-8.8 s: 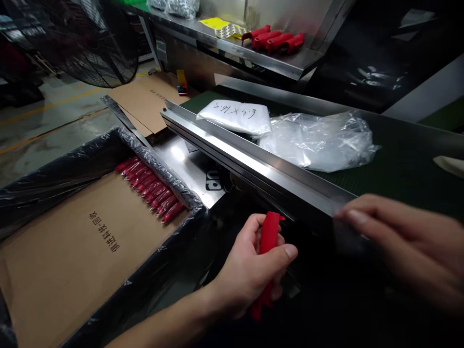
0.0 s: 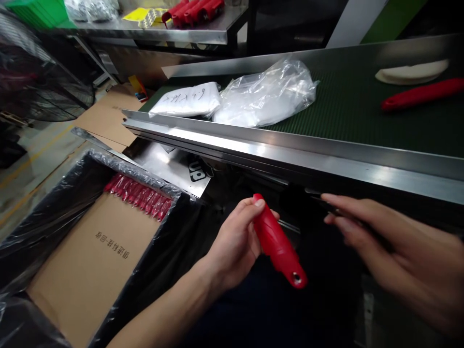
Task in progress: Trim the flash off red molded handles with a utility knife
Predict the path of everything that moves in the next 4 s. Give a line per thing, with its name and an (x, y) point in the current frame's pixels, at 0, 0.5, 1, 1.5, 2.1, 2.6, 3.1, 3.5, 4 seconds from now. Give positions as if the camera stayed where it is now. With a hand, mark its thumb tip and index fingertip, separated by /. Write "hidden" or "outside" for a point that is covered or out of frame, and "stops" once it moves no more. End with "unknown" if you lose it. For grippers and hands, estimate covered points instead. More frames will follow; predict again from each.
red molded handle: (278, 242) (270, 258) (270, 264) (269, 264) (262, 248) (259, 229) (261, 237) (271, 254) (273, 264)
utility knife with cream handle: hidden (314, 211) (313, 222) (314, 223) (308, 247) (299, 264) (335, 232) (336, 226) (356, 228)
left hand: (263, 201)/(264, 206) (269, 211)/(281, 217) (269, 217)/(281, 226) (269, 220)/(280, 229) (263, 205)/(272, 217) (257, 188)/(265, 199) (292, 217)/(272, 209) (313, 245)/(284, 230) (313, 259)/(290, 239)

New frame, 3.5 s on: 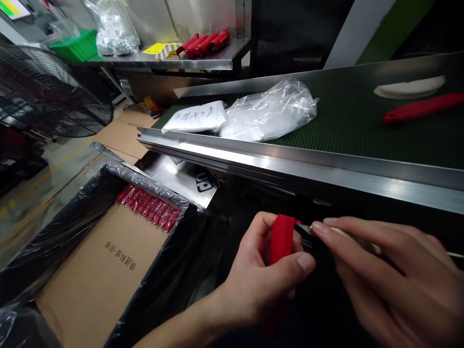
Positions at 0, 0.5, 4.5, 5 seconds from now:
red molded handle: (280, 266) (283, 277) hidden (347, 121)
red molded handle: (424, 108) (424, 108) (418, 103) outside
utility knife with cream handle: (344, 239) (365, 240) hidden outside
left hand: (322, 257)/(292, 242) (322, 271)/(299, 251) (424, 108)/(410, 91) outside
right hand: (340, 253)/(313, 232) (356, 254)/(339, 229) unknown

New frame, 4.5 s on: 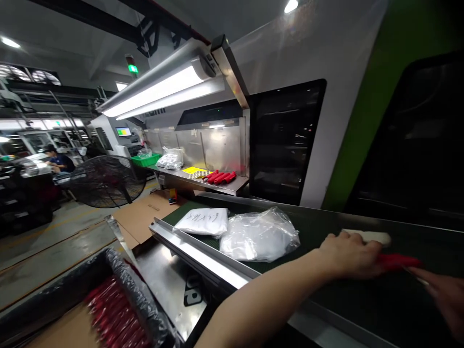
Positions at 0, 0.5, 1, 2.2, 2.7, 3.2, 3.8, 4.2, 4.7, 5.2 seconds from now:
red molded handle: (392, 262) (388, 234) outside outside outside outside outside outside outside outside
left hand: (394, 274)/(377, 249) (405, 260)/(398, 224) outside outside outside outside outside outside outside outside

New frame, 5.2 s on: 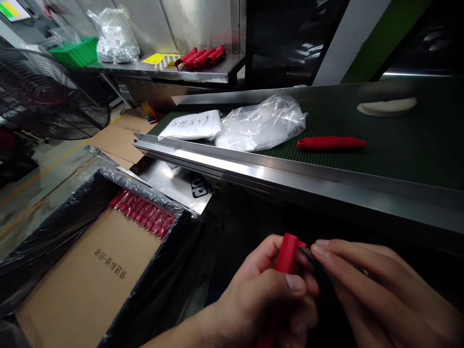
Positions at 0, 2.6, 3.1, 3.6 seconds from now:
red molded handle: (280, 284) (260, 237) (257, 232) (249, 170)
utility knife with cream handle: (350, 268) hidden (307, 287) outside
left hand: (308, 289)/(300, 261) (250, 198)/(276, 196) (247, 194)/(271, 192) (251, 136)/(267, 130)

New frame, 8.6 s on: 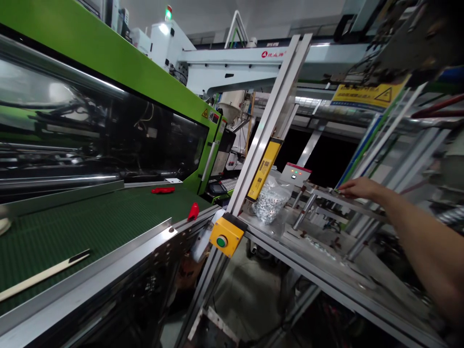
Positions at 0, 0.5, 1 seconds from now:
right hand: (332, 182)/(334, 184) (351, 159)/(349, 171) (227, 244)/(223, 237)

